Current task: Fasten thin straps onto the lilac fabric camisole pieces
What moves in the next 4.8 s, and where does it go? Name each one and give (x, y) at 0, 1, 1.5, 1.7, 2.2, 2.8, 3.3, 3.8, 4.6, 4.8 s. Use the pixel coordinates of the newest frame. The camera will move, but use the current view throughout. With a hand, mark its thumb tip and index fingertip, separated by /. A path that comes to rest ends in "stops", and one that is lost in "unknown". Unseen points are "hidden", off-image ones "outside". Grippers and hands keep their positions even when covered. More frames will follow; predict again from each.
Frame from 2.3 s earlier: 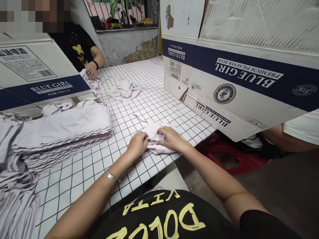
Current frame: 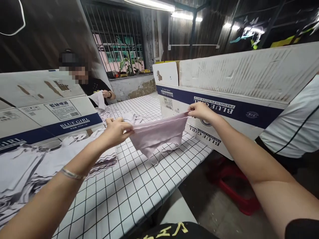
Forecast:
lilac camisole with thin straps: (159, 133) (154, 163) (159, 170) (159, 167) (159, 167) (152, 171) (155, 174) (155, 172) (153, 173) (153, 173)
left hand: (136, 132)/(133, 134) (190, 195)/(189, 184) (140, 196)/(141, 184) (138, 154)/(133, 159) (130, 129)/(128, 124) (141, 144)/(145, 130) (147, 171)/(145, 171) (147, 166)/(147, 168) stops
right hand: (188, 115)/(187, 114) (149, 184)/(143, 180) (180, 161)/(183, 159) (147, 187)/(143, 170) (141, 199)/(137, 177) (141, 149)/(144, 150) (148, 153)/(151, 153) (145, 157)/(149, 157) (142, 163)/(144, 165) (142, 164)/(142, 165)

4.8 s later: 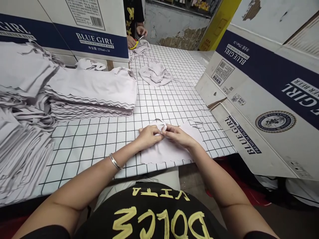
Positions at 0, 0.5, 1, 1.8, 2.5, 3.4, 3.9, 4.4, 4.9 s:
lilac camisole with thin straps: (169, 146) (169, 146) (169, 144) (166, 151) (183, 149) (175, 146) (172, 149) stops
left hand: (164, 135)/(164, 138) (164, 136)/(162, 139) (153, 178)/(160, 159) (191, 121)/(191, 119) (211, 107)/(211, 109) (181, 141)/(175, 138) (182, 141)/(179, 142) (182, 140)/(180, 143) (182, 140)/(180, 144)
right hand: (163, 132)/(162, 133) (164, 135)/(167, 136) (153, 107)/(157, 103) (174, 153)/(175, 140) (214, 133)/(210, 131) (203, 130)/(203, 131) (189, 133)/(194, 130) (185, 137)/(188, 133) (185, 139)/(187, 136)

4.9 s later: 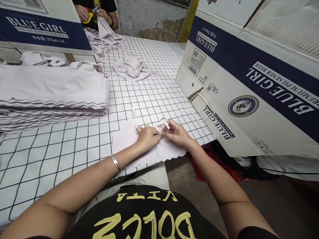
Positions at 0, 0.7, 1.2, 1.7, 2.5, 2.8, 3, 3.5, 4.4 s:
lilac camisole with thin straps: (150, 146) (151, 145) (155, 143) outside (69, 85) (46, 82) stops
lilac camisole with thin straps: (132, 68) (132, 68) (132, 68) (132, 68) (130, 66) (134, 72) (143, 92) (154, 113) (140, 129)
left hand: (161, 135)/(161, 140) (163, 136)/(160, 135) (122, 148)/(112, 155) outside (48, 79)/(28, 66) (76, 76)/(71, 56) (121, 112)/(126, 107) (139, 114)/(140, 116) (134, 139)/(140, 129)
right hand: (163, 134)/(165, 130) (159, 119)/(163, 120) (186, 136)/(189, 141) (135, 7)/(137, 1) (123, 73)/(125, 72) (143, 89)/(143, 91) (152, 111)/(153, 115) (159, 121)/(165, 121) (147, 118)/(145, 116)

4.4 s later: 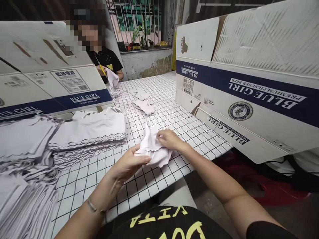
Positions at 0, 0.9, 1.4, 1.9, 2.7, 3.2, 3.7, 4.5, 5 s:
lilac camisole with thin straps: (155, 149) (181, 193) (221, 222) (279, 211) (196, 150) (262, 150) (201, 129) (167, 141) (165, 126)
lilac camisole with thin straps: (145, 106) (145, 106) (145, 106) (145, 106) (150, 125) (154, 120) (168, 108) stops
left hand: (151, 157)/(153, 149) (158, 167)/(168, 175) outside (191, 173)/(192, 175) (170, 139)/(164, 140) (153, 122)/(150, 119) (198, 128)/(197, 130) (162, 113)/(178, 115) unknown
right hand: (159, 139)/(156, 137) (187, 161)/(180, 172) unknown

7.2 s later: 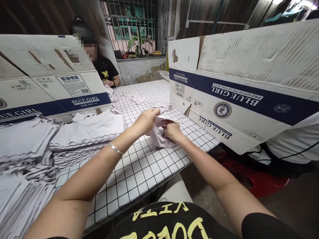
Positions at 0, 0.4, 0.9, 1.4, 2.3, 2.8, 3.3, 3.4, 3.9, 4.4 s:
lilac camisole with thin straps: (162, 133) (162, 119) (158, 105) (130, 87) (187, 112) (189, 116) (162, 102) (162, 126) (157, 155) (156, 160)
left hand: (154, 119)/(159, 118) (139, 115)/(136, 114) (132, 96)/(132, 93) (142, 62)/(145, 62) (179, 120)/(184, 122) (172, 123)/(170, 125) unknown
right hand: (162, 127)/(161, 126) (186, 114)/(187, 112) (191, 103)/(190, 99) (162, 119)/(165, 118) (193, 79)/(193, 75) (204, 70)/(205, 70) (191, 99)/(193, 100) (190, 122)/(190, 123) (187, 153)/(184, 152) (182, 155)/(185, 149)

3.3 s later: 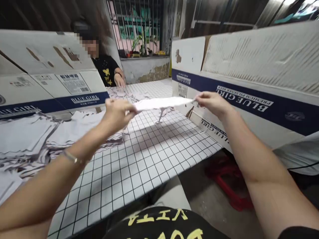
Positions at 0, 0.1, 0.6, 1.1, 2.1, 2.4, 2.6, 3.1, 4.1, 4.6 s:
lilac camisole with thin straps: (162, 104) (162, 130) (154, 160) (154, 165) (155, 163) (152, 164) (152, 164) (145, 172) (145, 167) (148, 169)
right hand: (193, 102)/(195, 103) (190, 127)/(191, 128) (187, 159)/(184, 158) (181, 161)/(184, 154) (133, 133)/(140, 130) (132, 124)/(141, 124) (138, 128)/(137, 130) (139, 158)/(138, 157) (150, 168)/(151, 168) (144, 145)/(147, 144)

